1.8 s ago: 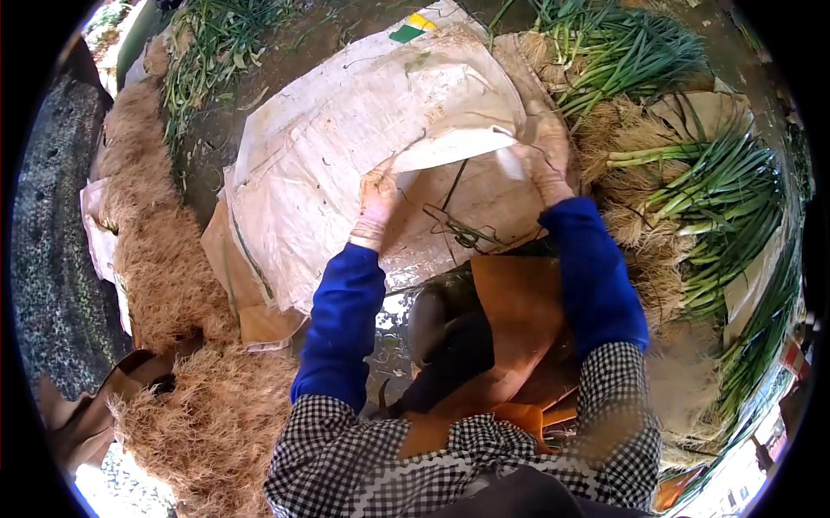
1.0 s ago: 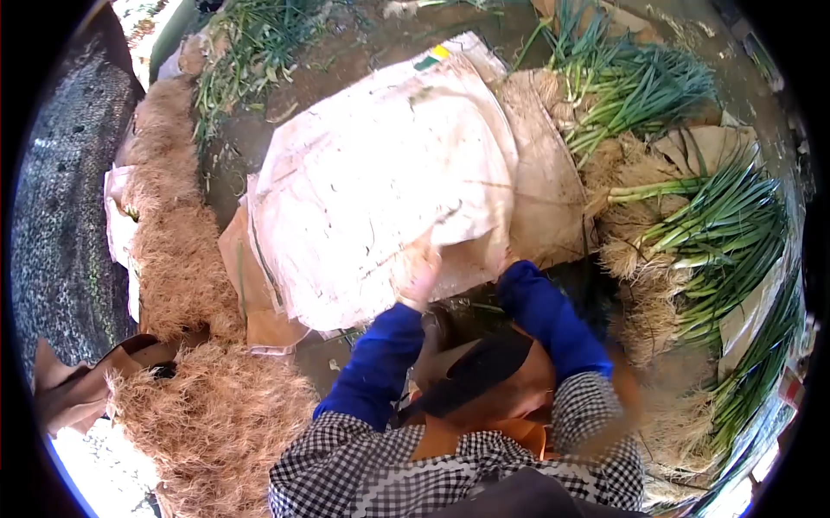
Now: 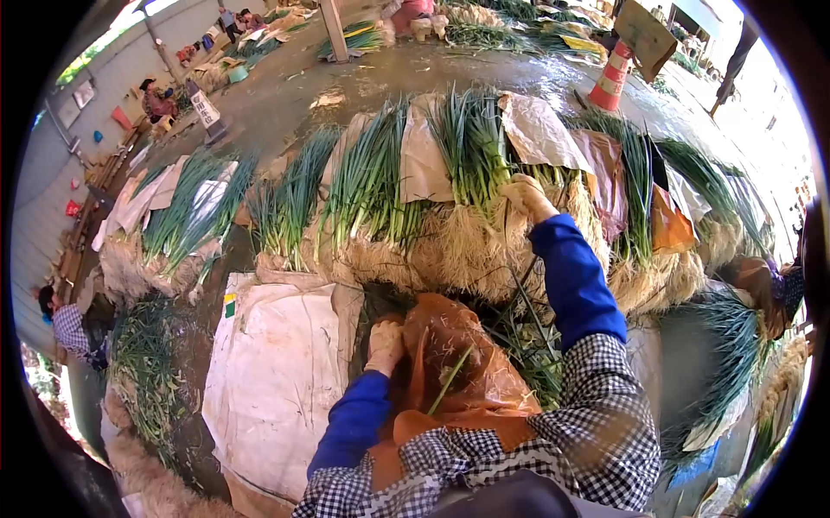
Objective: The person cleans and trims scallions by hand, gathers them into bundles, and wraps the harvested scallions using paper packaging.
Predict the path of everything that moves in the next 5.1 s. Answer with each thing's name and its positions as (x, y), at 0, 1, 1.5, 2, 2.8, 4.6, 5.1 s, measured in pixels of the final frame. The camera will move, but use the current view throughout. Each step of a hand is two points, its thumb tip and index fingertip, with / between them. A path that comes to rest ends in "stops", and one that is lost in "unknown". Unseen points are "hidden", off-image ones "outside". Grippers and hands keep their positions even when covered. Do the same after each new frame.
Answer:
tan sack with pink stripe and print: (542, 133) (533, 70) (614, 74) (492, 75) (160, 241) (273, 362) (279, 372)
small bunch of scallions: hidden hidden hidden hidden hidden (393, 175) (410, 151)
left hand: (403, 332)/(402, 328) (500, 191)/(476, 156) (460, 200)/(457, 182) (370, 287)/(365, 288) (77, 335)/(72, 318) (307, 302)/(309, 307) (362, 256)/(365, 248)
right hand: (513, 178)/(509, 181) (559, 44)/(553, 49) (628, 36)/(628, 46) outside (310, 166)/(310, 153) (395, 220)/(387, 208) (468, 156)/(471, 166)

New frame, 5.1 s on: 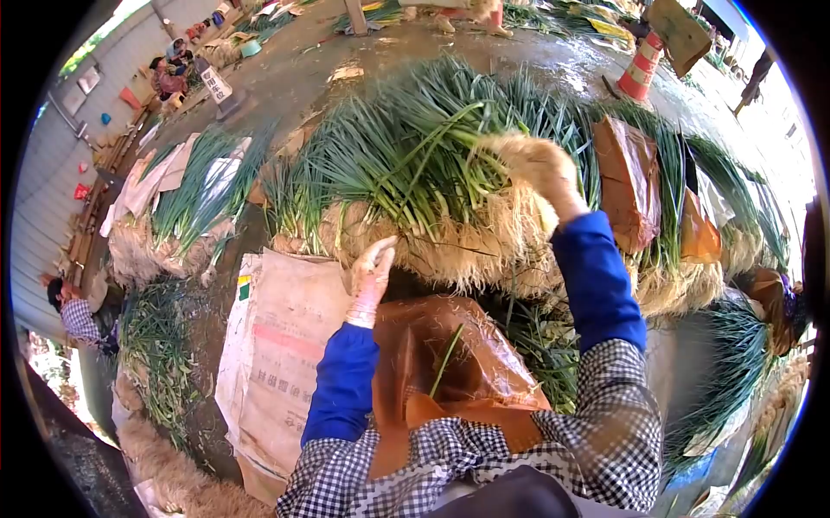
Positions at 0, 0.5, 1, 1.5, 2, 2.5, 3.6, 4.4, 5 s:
small bunch of scallions: (447, 140) (513, 214) (503, 173) (538, 261) (552, 274) (556, 286) (558, 306) (546, 307) (543, 306)
left hand: (389, 251)/(392, 242) (525, 273)/(522, 261) (524, 227)/(524, 217) (524, 321)/(529, 316) (527, 339)/(536, 331) (548, 335)/(545, 323) (535, 337)/(539, 330) (524, 332)/(526, 330) (528, 332)/(523, 309)
right hand: (512, 151)/(514, 161) (579, 264)/(578, 258) (615, 214)/(618, 204) (540, 290)/(539, 299) (547, 302)/(544, 305) (567, 370)/(577, 371) (540, 393)/(543, 392) (555, 388)/(555, 391) (535, 405)/(543, 405)

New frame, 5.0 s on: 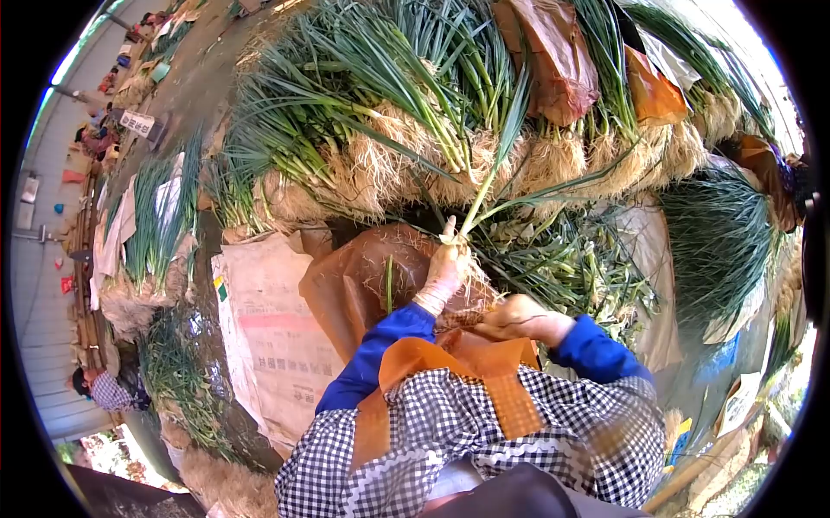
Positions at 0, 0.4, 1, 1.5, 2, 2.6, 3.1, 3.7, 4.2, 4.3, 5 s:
small bunch of scallions: (475, 210) (487, 216) (477, 215) (463, 210) (463, 214) (456, 214) (454, 216) (465, 214) (435, 197) (375, 194) (368, 212)
left hand: (463, 243)/(454, 219) (473, 259)/(459, 227) (464, 246)/(476, 247) (458, 250)/(466, 259) (448, 249)/(459, 243) (464, 265)/(442, 225) (460, 261)/(449, 230) (466, 251)/(471, 242) (450, 248)/(461, 231) (403, 240)/(406, 235) (441, 237)/(437, 230)
right hand: (489, 323)/(501, 321) (477, 258)/(472, 262) (518, 205)/(490, 193) (461, 223)/(455, 238) (502, 257)/(512, 247) (474, 296)/(469, 298) (485, 298)/(485, 295) (485, 250)/(485, 246) (482, 157)/(488, 153) (472, 142)/(481, 135) (524, 260)/(541, 267)

